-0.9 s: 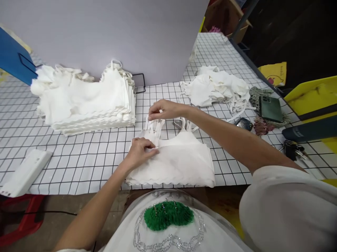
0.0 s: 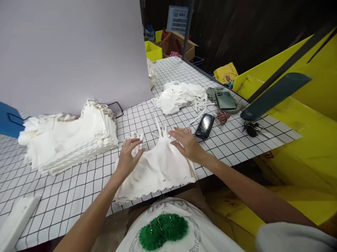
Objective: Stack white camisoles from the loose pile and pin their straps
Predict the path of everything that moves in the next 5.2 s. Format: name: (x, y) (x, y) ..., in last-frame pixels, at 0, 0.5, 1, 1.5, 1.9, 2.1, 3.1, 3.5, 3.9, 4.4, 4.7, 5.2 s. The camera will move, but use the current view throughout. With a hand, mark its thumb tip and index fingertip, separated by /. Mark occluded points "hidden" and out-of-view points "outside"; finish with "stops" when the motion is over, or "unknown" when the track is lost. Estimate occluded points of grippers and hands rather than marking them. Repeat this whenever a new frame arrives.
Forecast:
left hand: (144, 148)/(144, 143) (162, 124)/(158, 124) (164, 133)/(163, 135) (160, 141)/(162, 142) (161, 148)/(162, 148) (162, 153)/(161, 150) (167, 155)/(168, 155) (167, 155)/(167, 156) (167, 155)/(167, 156) (167, 156)/(167, 157) (168, 154)/(164, 159) (166, 153)/(163, 157)
right hand: (172, 142)/(167, 135) (168, 125)/(166, 126) (164, 114)/(164, 115) (162, 134)/(152, 134) (162, 144)/(160, 145) (165, 142)/(165, 144) (169, 149)/(169, 152) (170, 149)/(171, 153) (169, 148)/(170, 152) (169, 150)/(169, 153) (164, 149)/(165, 152) (151, 114)/(154, 120)

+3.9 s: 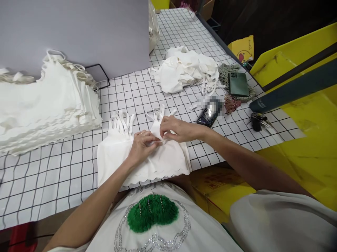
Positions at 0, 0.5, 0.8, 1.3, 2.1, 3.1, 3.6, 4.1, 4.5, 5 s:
white camisole: hidden hidden hidden hidden hidden hidden (173, 72) outside hidden hidden
left hand: (160, 142)/(160, 144) (160, 143)/(160, 144) (162, 141)/(157, 146) (160, 140)/(156, 144) (105, 169)/(100, 172) (129, 168)/(122, 148) (100, 170)/(87, 155) (78, 161)/(76, 142) unknown
right hand: (165, 136)/(165, 140) (163, 137)/(163, 141) (158, 136)/(158, 139) (145, 88)/(149, 98) (175, 150)/(184, 155) (165, 170)/(167, 147) (177, 88)/(173, 91) outside unknown

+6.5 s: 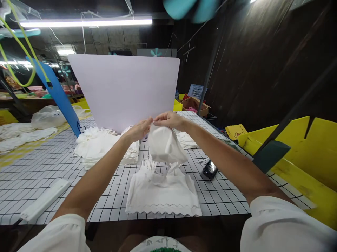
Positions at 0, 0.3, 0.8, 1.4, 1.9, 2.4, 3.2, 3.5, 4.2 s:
white camisole: (164, 143) (163, 140) (160, 134) (156, 126) (154, 137) (154, 130) (156, 143) (157, 148) (162, 188)
left hand: (155, 119)/(157, 126) (146, 114)/(147, 120) (138, 121)/(133, 125) (123, 106)/(121, 113) (126, 114)/(122, 121) (118, 109)/(119, 117) unknown
right hand: (154, 125)/(154, 125) (176, 124)/(178, 125) (184, 120)/(185, 123) (194, 105)/(193, 107) (188, 127)/(189, 126) unknown

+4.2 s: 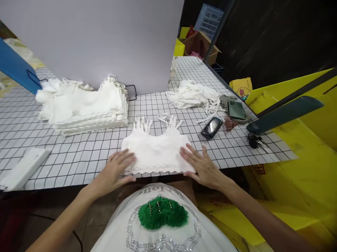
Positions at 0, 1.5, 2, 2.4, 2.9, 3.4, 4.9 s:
left hand: (133, 174)/(137, 160) (138, 127)/(138, 128) (134, 128)/(137, 128) (141, 136)/(144, 136) (143, 140)/(146, 135) (143, 140)/(146, 137) (138, 133)/(139, 134)
right hand: (184, 168)/(180, 153) (144, 117)/(144, 121) (143, 119)/(136, 121) (137, 122)/(140, 123) (133, 108)/(135, 111) (134, 83)/(130, 83) (137, 131)/(138, 132)

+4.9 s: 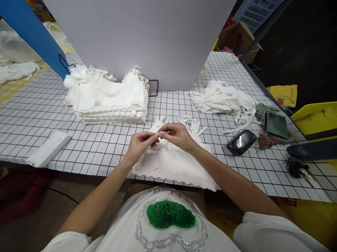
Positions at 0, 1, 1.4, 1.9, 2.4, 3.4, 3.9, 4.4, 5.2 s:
white camisole: (173, 160) (173, 159) (173, 159) (174, 158) (173, 158) (174, 158) (182, 160) (181, 163) (179, 160)
left hand: (159, 136)/(159, 137) (160, 143)/(160, 144) (162, 143)/(159, 146) (158, 146)/(156, 147) (156, 146)/(152, 147) (172, 130)/(171, 127) (200, 126)/(196, 131) (192, 160)/(195, 155) (206, 138)/(206, 139)
right hand: (158, 133)/(158, 135) (163, 140)/(163, 143) (162, 140)/(162, 143) (165, 129)/(162, 128) (158, 114)/(158, 115) (183, 115)/(184, 116) (201, 125)/(200, 127) (208, 151)/(201, 153) (197, 170)/(200, 174)

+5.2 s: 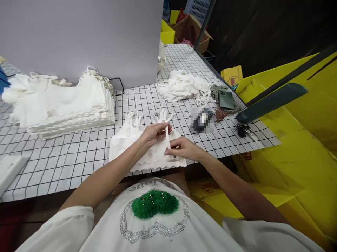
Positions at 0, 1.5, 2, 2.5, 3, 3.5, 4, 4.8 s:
left hand: (169, 124)/(169, 124) (158, 138)/(155, 135) (154, 139)/(153, 136) (156, 137)/(156, 138) (157, 138)/(157, 140) (156, 137)/(156, 139) (156, 139)/(155, 140) (153, 137)/(152, 128)
right hand: (162, 153)/(168, 155) (165, 125)/(164, 126) (158, 130)/(159, 132) (159, 131)/(159, 134) (159, 132)/(160, 136) (161, 134)/(160, 138) (157, 135)/(159, 138) (165, 105)/(162, 103)

